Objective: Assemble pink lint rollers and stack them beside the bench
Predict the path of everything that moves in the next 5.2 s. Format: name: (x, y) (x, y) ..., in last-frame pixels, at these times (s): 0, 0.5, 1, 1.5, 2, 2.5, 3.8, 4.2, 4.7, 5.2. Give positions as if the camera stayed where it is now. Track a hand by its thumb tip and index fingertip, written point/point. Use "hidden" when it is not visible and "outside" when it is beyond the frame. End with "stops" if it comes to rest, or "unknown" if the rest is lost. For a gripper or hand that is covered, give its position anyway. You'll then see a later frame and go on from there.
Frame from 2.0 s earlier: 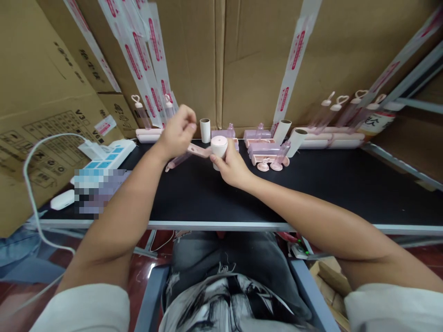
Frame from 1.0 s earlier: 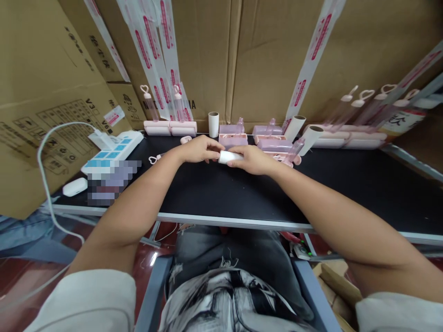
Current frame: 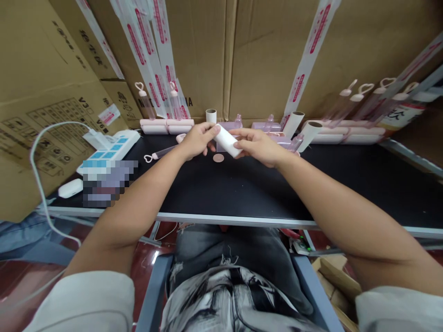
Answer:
white lint paper roll: (228, 141) (225, 131) (204, 131) (205, 138) (205, 139) (209, 135) stops
pink roller frame: (181, 138) (181, 138) (181, 138) (181, 138) (181, 138) (181, 138) (241, 128) (245, 124) (252, 119) (227, 145)
translucent handle with heart loop: (162, 153) (162, 153) (162, 153) (162, 153) (162, 153) hidden (230, 137) (234, 136) (225, 152) (234, 173)
left hand: (220, 128)/(221, 133) (216, 115)/(214, 122) (201, 121)/(196, 116) (209, 130)/(204, 124) (213, 132)/(208, 124) (196, 117)/(193, 124) (237, 142)/(234, 140) (245, 141)/(232, 139) (235, 162)/(227, 157) (245, 180)/(239, 160)
right hand: (231, 147)/(223, 137) (238, 139)/(231, 127) (235, 162)/(236, 163) (220, 174)/(216, 160) (229, 166)/(225, 161) (230, 167)/(223, 162) (237, 129)/(231, 132) (242, 126)/(230, 129) (249, 116)/(251, 120) (238, 143)/(237, 147)

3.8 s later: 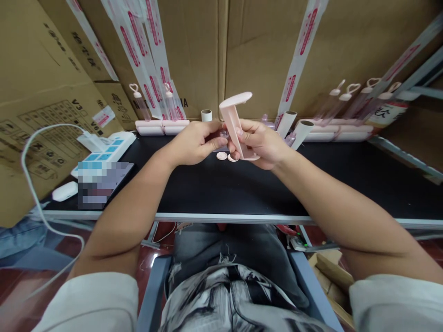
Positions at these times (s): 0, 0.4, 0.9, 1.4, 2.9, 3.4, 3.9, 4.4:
pink roller frame: (235, 127) (239, 123) (246, 118) (223, 145) (229, 149) stops
translucent handle with heart loop: (223, 136) (226, 135) (220, 151) (230, 171) (228, 162) (234, 123) (274, 109) (235, 145)
left hand: (231, 141)/(229, 139) (239, 140)/(227, 138) (231, 161)/(223, 157) (241, 178)/(236, 159) (234, 171)/(226, 158) (222, 134)/(222, 128) (213, 124)/(212, 124) (228, 154)/(221, 157)
right hand: (231, 129)/(225, 132) (235, 125)/(225, 129) (243, 116)/(245, 120) (234, 143)/(232, 146) (232, 146)/(239, 153) (243, 106)/(241, 123) (249, 106)/(249, 105) (231, 149)/(240, 148)

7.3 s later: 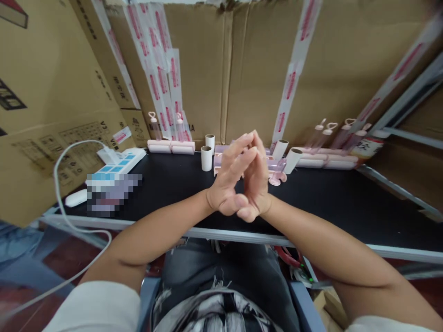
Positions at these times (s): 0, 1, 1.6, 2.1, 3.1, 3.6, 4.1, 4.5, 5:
translucent handle with heart loop: hidden (220, 167) (232, 161) (241, 156) (239, 153) (238, 159) (234, 157) (224, 145) (211, 138)
left hand: (255, 201)/(261, 156) (170, 177)/(154, 165) (224, 167)/(222, 169) (226, 154)/(224, 160) (231, 145)/(229, 153) (233, 152)/(227, 159) (234, 154)/(225, 155) (224, 149)/(223, 146) (217, 135)/(212, 141)
right hand: (216, 207)/(256, 155) (220, 180)/(221, 148) (241, 154)/(244, 148) (244, 147)/(249, 150) (251, 143)/(240, 145) (254, 146)/(245, 151) (247, 140)/(241, 148) (229, 162)/(230, 151) (236, 165)/(230, 162)

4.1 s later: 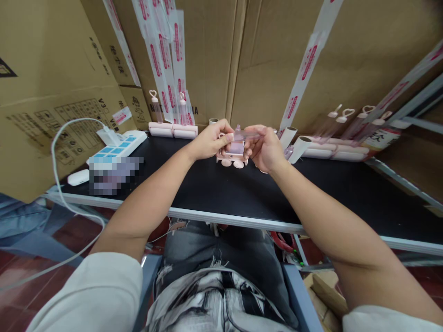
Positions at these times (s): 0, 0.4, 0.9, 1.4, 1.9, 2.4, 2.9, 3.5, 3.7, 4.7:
white lint paper roll: (208, 147) (208, 147) (208, 147) (208, 147) (208, 147) (206, 141) (228, 141) (228, 136) (226, 135) (212, 126)
translucent handle with heart loop: (242, 136) (232, 124) (218, 115) (193, 169) (188, 164) stops
round pink end cap: (238, 164) (238, 164) (238, 164) (238, 164) (238, 166) (237, 150) (241, 135) (239, 131) (234, 126) hidden
left hand: (242, 136)/(230, 138) (230, 132)/(229, 129) (223, 115)/(217, 123) (199, 172)/(197, 170) (209, 152)/(199, 147) (214, 141)/(209, 132) (241, 151)/(242, 136) (244, 145)/(238, 124) (240, 144)/(236, 117) (213, 104)/(209, 110)
right hand: (255, 122)/(247, 131) (234, 146)/(236, 134) (241, 151)/(235, 147) (240, 164)/(241, 166) (240, 167)/(241, 170) (237, 152)/(239, 152) (243, 135)/(252, 142) (242, 145)/(250, 132) (240, 146)/(249, 126) (228, 171)/(225, 170)

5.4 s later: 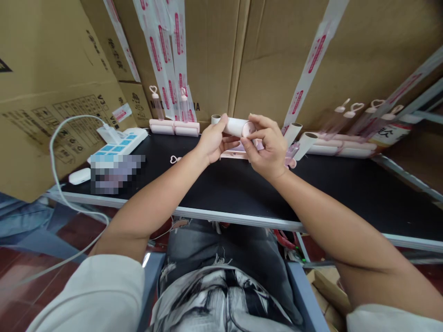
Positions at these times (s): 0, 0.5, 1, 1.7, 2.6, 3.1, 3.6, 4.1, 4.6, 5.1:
white lint paper roll: (236, 127) (238, 126) (237, 125) (221, 117) (235, 127) (235, 126) (231, 127) (222, 127) (227, 135) (233, 137)
round pink end cap: (247, 130) (249, 127) (248, 126) hidden (248, 125) (247, 126) (235, 145) hidden hidden hidden
round pink end cap: hidden hidden hidden hidden hidden hidden (228, 112) (223, 111) (232, 121) (240, 122)
left hand: (230, 104)/(233, 124) (230, 103)/(238, 123) (227, 103)/(237, 121) (202, 100)/(214, 111) (223, 107)/(232, 120) (221, 106)/(231, 119) (234, 112)/(231, 111) (225, 116)/(217, 109) (238, 130)/(234, 120) (242, 135)/(240, 121)
right hand: (240, 141)/(247, 140) (242, 138)/(248, 136) (246, 142)/(247, 131) (233, 188)/(235, 176) (243, 135)/(248, 116) (242, 136)/(245, 115) (230, 145)/(239, 118) (247, 164)/(247, 163) (247, 148)/(242, 145) (244, 138)/(244, 135)

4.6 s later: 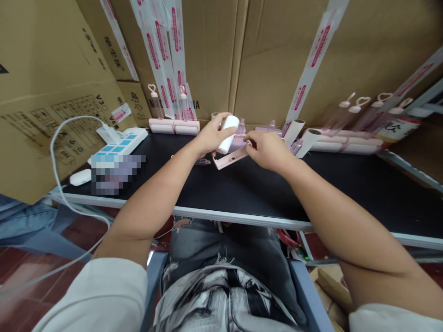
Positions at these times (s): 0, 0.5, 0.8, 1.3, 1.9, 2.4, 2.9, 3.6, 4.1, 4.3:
white lint paper roll: (228, 133) (234, 135) (235, 135) (241, 142) (241, 145) (244, 150) (239, 139) (229, 130) (257, 132) (259, 130)
pink roller frame: (230, 159) (235, 157) (238, 155) (250, 154) (251, 154) (255, 154) (251, 140) (243, 130) (247, 132) (248, 131)
round pink end cap: (233, 119) (240, 120) (243, 121) (247, 124) (248, 126) hidden hidden hidden hidden hidden
left hand: (238, 128)/(235, 118) (243, 133)/(241, 119) (245, 134)/(244, 119) (249, 140)/(246, 125) (251, 146)/(249, 128) (256, 155)/(254, 117) (248, 142)/(239, 105) (235, 123)/(235, 116) (228, 149)/(216, 151) (202, 169)/(199, 161)
right hand: (248, 146)/(243, 143) (245, 136)/(245, 133) (246, 128)/(248, 131) (258, 119)/(253, 132) (256, 115)/(250, 130) (272, 115)/(256, 124) (272, 114)/(255, 121) (243, 133)/(243, 137) (250, 126)/(245, 133) (249, 126)/(247, 129)

